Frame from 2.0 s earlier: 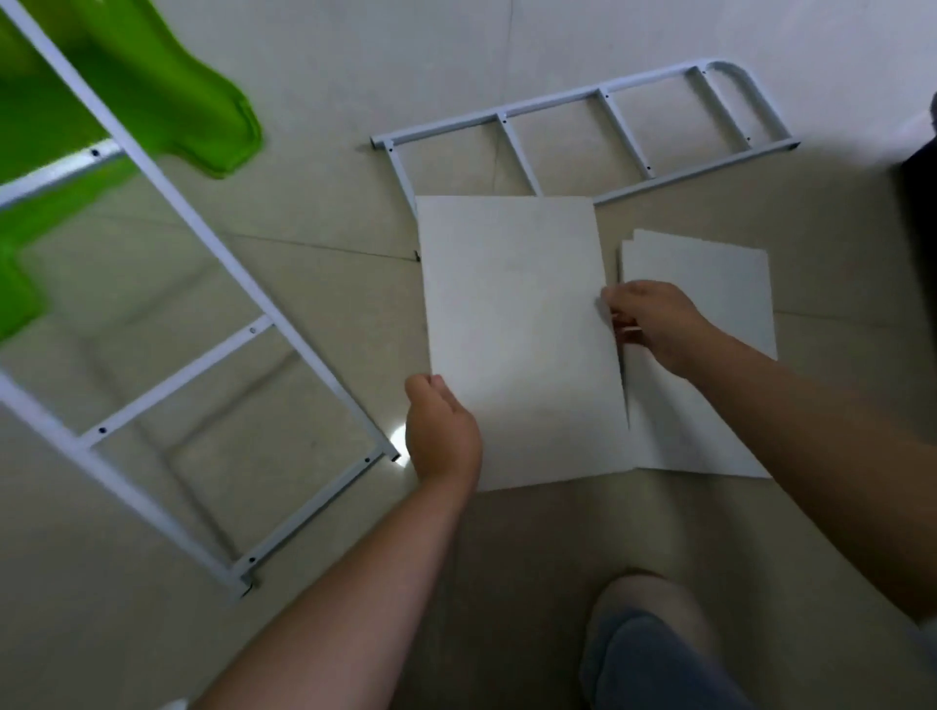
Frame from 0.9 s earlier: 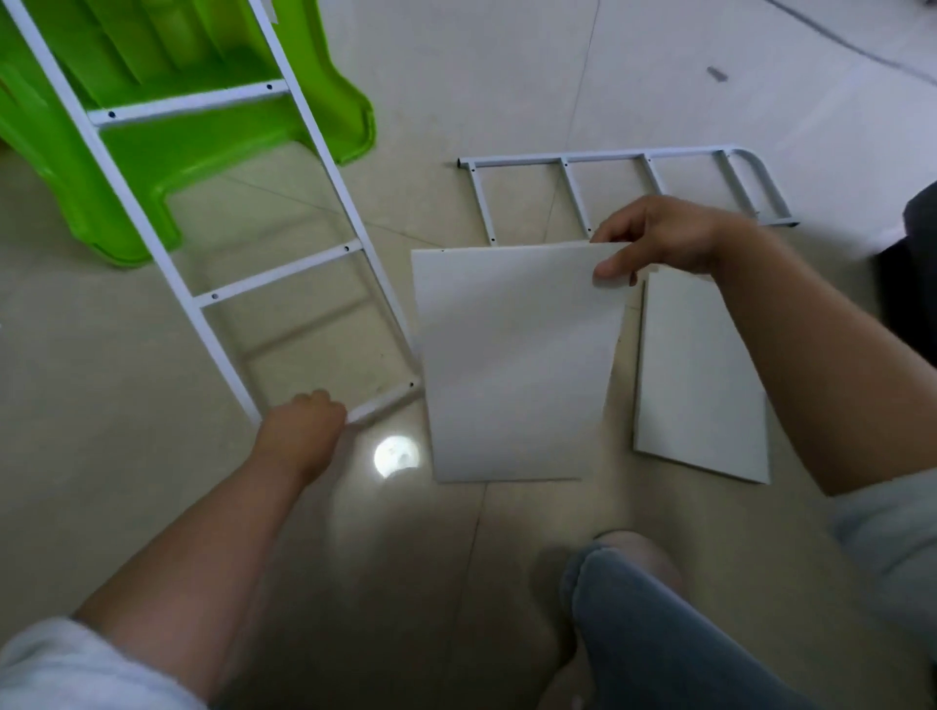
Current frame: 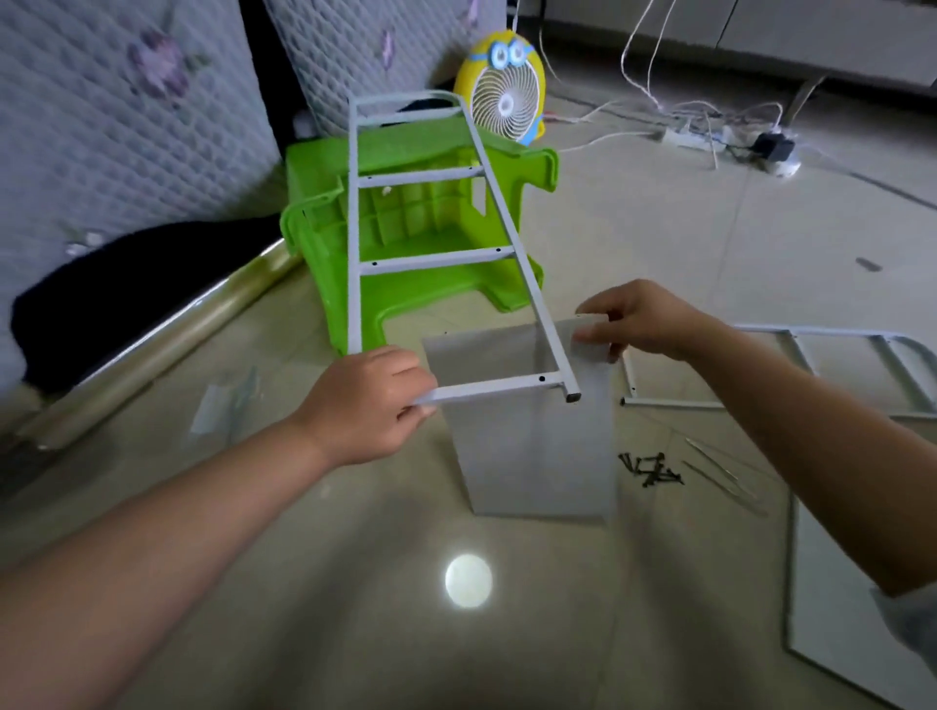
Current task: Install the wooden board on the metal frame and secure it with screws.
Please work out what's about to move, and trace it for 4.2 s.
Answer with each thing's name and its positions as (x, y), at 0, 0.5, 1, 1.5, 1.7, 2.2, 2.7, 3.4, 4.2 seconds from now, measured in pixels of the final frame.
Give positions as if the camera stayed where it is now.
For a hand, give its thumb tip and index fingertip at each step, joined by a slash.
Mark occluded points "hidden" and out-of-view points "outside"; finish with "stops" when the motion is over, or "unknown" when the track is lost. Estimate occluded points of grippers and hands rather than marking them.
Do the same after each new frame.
white wooden board: (530, 425) (485, 356) (479, 343) (482, 356) (488, 370) (492, 366) (491, 366) (483, 363) (481, 359)
white ladder-shaped metal frame: (436, 246) (445, 242) (445, 241) (458, 260) (464, 266) (467, 269) (461, 265) (456, 262) (455, 260)
left hand: (428, 400)/(419, 400) (495, 373)/(472, 385) (447, 297)/(427, 280) (453, 315)/(441, 306) (457, 322)/(444, 317) (470, 320)/(457, 313) (451, 325)/(432, 321) (415, 319)/(401, 316) (409, 317)/(396, 319)
right hand: (577, 333)/(570, 329) (559, 314)/(550, 299) (564, 295)/(545, 276) (553, 312)/(541, 295) (564, 322)/(556, 315) (575, 322)/(557, 311) (571, 314)/(553, 297) (559, 282)/(563, 302) (562, 278)/(565, 303)

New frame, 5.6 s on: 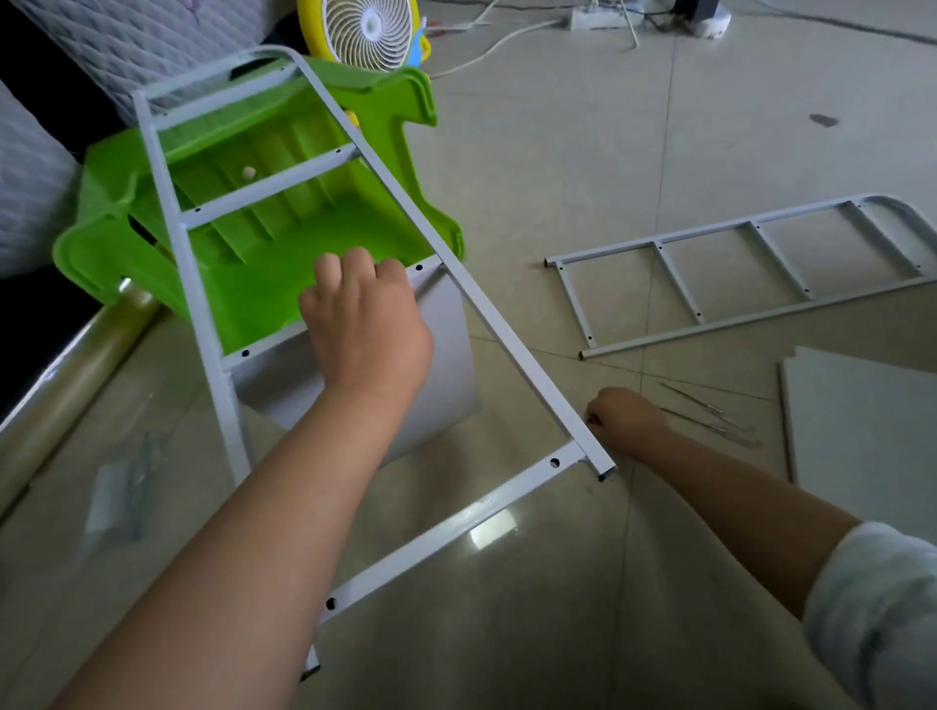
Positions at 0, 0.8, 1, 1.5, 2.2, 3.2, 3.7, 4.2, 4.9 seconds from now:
small black screw: hidden (551, 322) (499, 246) (454, 257) (447, 253) (418, 255) (429, 269) stops
left hand: (379, 299)/(379, 291) (396, 278)/(380, 272) (403, 283)/(388, 273) (384, 287)/(366, 296) (381, 284)/(370, 294) (388, 284)/(381, 285) (383, 289)/(382, 284) (390, 289)/(380, 290) (393, 285)/(386, 279)
right hand: (592, 415)/(597, 426) (551, 303)/(546, 290) (502, 224)/(489, 208) (455, 236)/(441, 221) (448, 233)/(429, 222) (418, 250)/(408, 243) (441, 266)/(434, 276) (433, 252)/(432, 254) (438, 253)/(436, 260)

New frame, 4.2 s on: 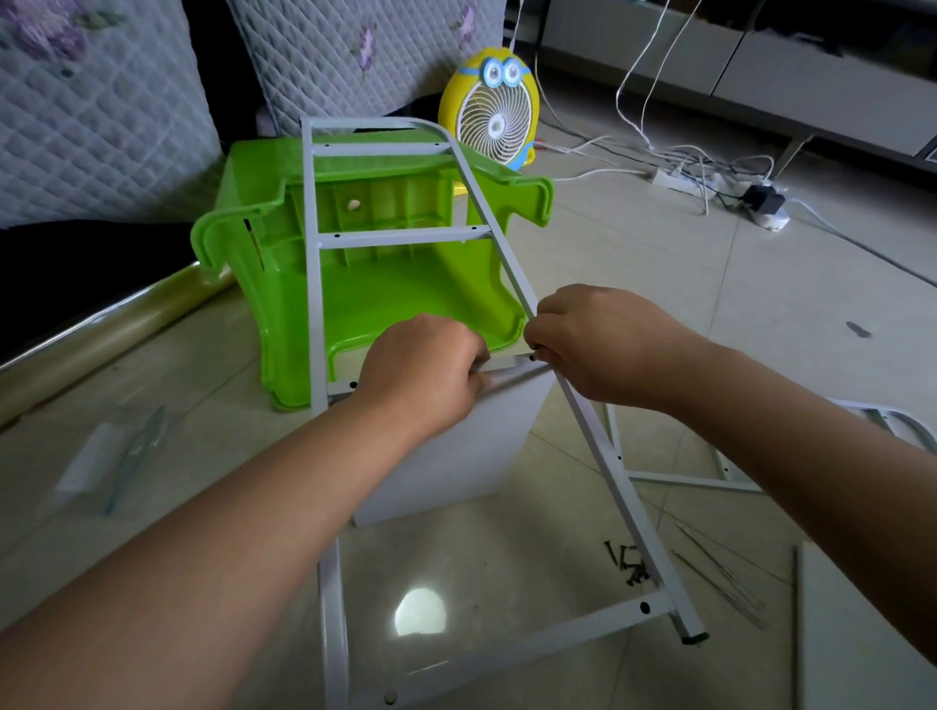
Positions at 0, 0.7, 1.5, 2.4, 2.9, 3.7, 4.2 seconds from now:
small black screw: (534, 356) (533, 355) (531, 354) hidden hidden (521, 338) (521, 338)
left hand: (492, 360)/(476, 356) (496, 358)/(485, 349) (497, 353)/(482, 357) (496, 356)/(490, 345) (493, 355)/(482, 343) (468, 354)/(452, 358) (457, 388)/(450, 389)
right hand: (543, 341)/(538, 342) (547, 343)/(546, 350) (547, 337)/(513, 336) (529, 346)/(541, 346) (526, 340)/(527, 324) (627, 375)/(649, 406) (712, 574)/(709, 569)

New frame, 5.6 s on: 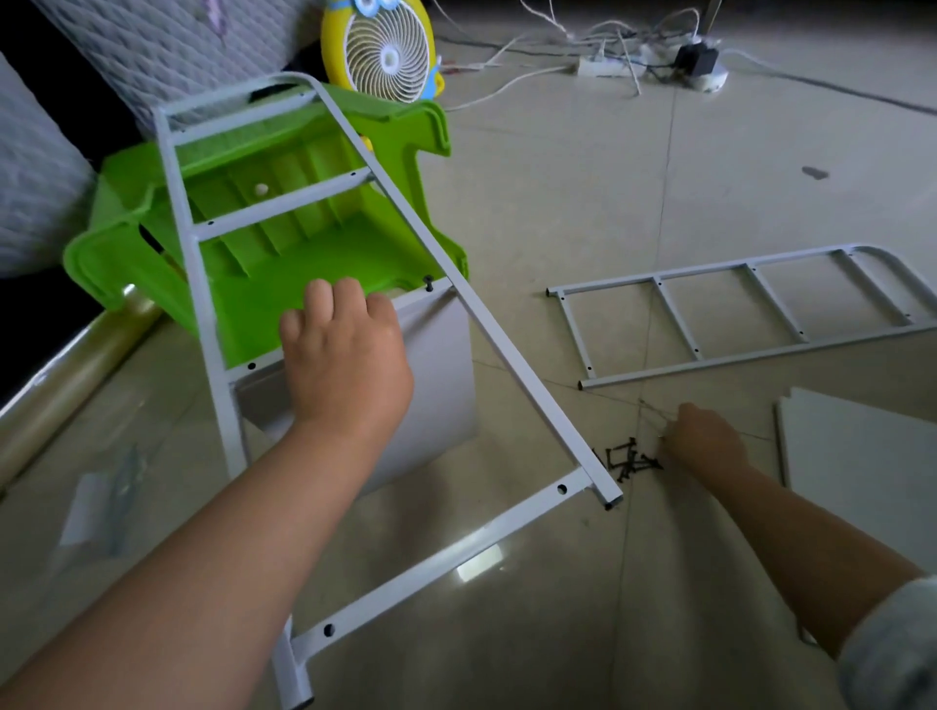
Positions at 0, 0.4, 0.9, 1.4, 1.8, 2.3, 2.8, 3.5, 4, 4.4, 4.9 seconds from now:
clear-handled screwdriver: (669, 419) (531, 256) (474, 147) (392, 159) (381, 167) (365, 169) (353, 156) (374, 143) (366, 139) (389, 147) (368, 140)
left hand: (366, 345)/(367, 348) (361, 339)/(356, 345) (344, 347)/(350, 339) (356, 363)/(355, 342) (366, 356)/(361, 343) (394, 364)/(366, 351) (396, 373)/(369, 355) (394, 288)/(376, 298) stops
right hand: (677, 433)/(680, 430) (539, 279)/(519, 240) (491, 157)/(476, 170) (443, 154)/(441, 183) (438, 161)/(426, 186) (409, 169)/(433, 201) (420, 193)/(413, 165) (406, 141)/(411, 137) (364, 144)/(395, 125) (390, 165)/(406, 146) (392, 161)/(398, 147)

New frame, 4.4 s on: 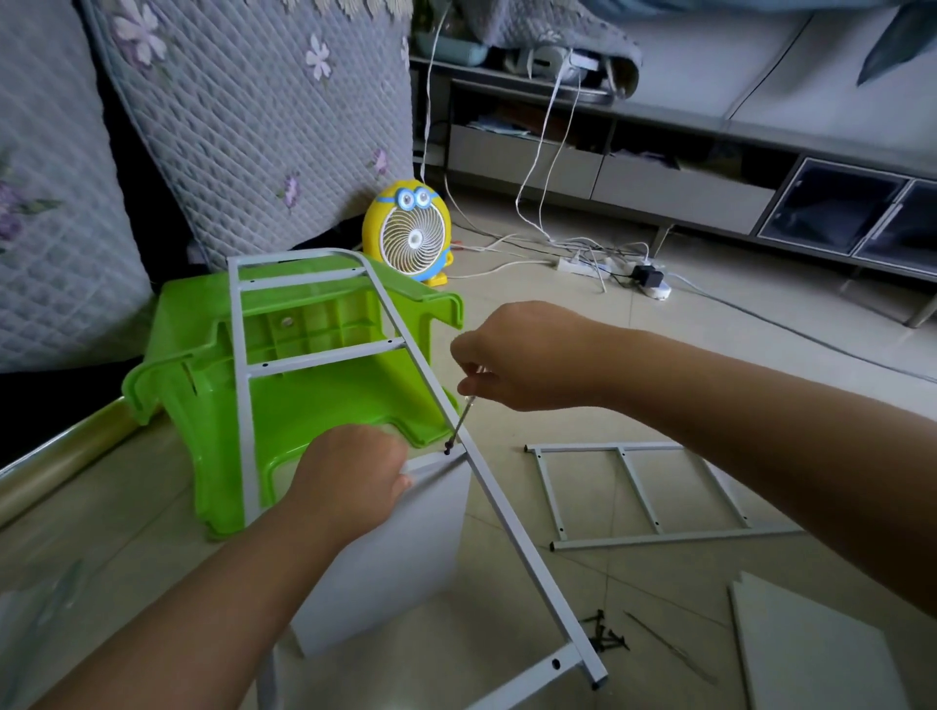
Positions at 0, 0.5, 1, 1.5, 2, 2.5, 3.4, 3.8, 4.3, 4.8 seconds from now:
clear-handled screwdriver: (474, 389) (458, 383) (474, 370) (446, 373) (452, 369) (451, 381) (463, 388) (472, 391) (463, 387) (464, 393)
left hand: (418, 453)/(395, 450) (414, 450)/(389, 447) (355, 506)/(367, 480) (377, 452)/(396, 437) (372, 454)/(381, 444) (365, 454)/(365, 454) (376, 469)/(375, 463) (372, 460)/(373, 457) (369, 466)/(368, 463) (369, 460)/(367, 466)
right hand: (446, 369)/(455, 352) (446, 365)/(452, 355) (453, 343)/(476, 331) (410, 346)/(435, 326) (438, 353)/(437, 342) (423, 345)/(442, 329) (448, 361)/(455, 347) (453, 372)/(473, 354) (454, 369)/(430, 339) (440, 372)/(458, 353)

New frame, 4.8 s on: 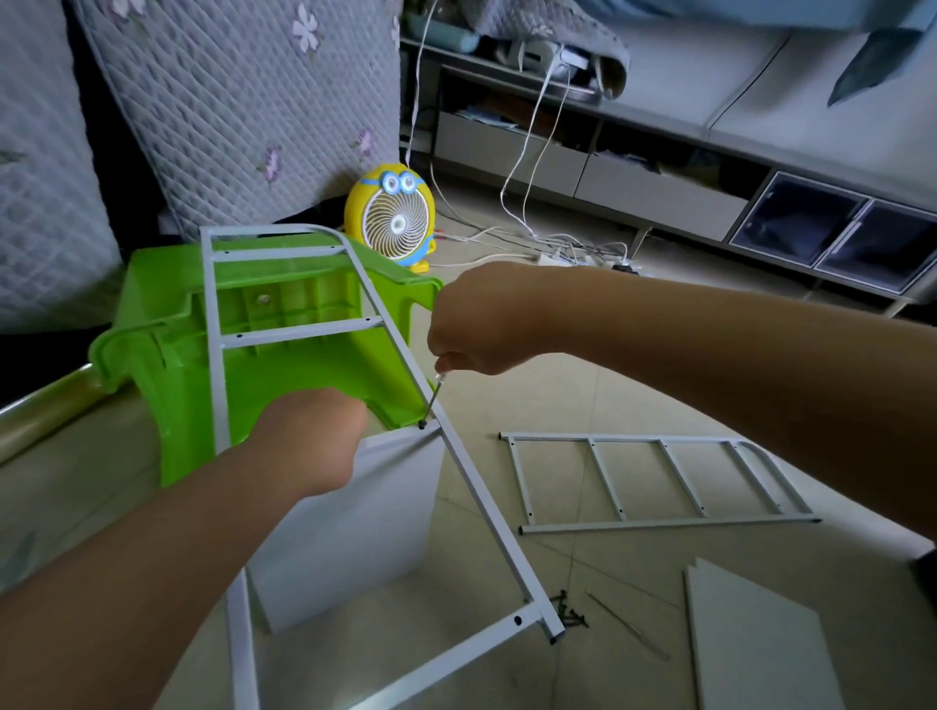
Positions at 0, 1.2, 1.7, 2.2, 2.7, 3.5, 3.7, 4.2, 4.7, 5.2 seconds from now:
white wooden board: (343, 524) (345, 529) (345, 535) (345, 531) (345, 532) (360, 529) (368, 524) (360, 514) stops
white ladder-shaped metal frame: (316, 388) (318, 393) (317, 395) (316, 394) (319, 396) (336, 402) (343, 401) stops
small black screw: (422, 425) (425, 431) (425, 432) (425, 431) (427, 436) (435, 439) stops
clear-handled screwdriver: (444, 372) (425, 376) (427, 395) (434, 382) (431, 390) (620, 562) (633, 581) (621, 579) stops
left hand: (346, 435)/(344, 441) (345, 445)/(343, 451) (341, 442)/(335, 456) (342, 443)/(333, 452) (341, 445)/(339, 454) (416, 454)/(413, 444) (419, 441)/(412, 432) (422, 438)/(415, 419) stops
right hand: (421, 349)/(439, 332) (412, 338)/(440, 343) (417, 364)/(439, 347) (438, 355)/(437, 342) (428, 343)/(459, 354) (600, 560)/(599, 553) (616, 589)/(616, 580) (613, 592)/(611, 586) (592, 601)/(592, 589) (564, 597)/(556, 586)

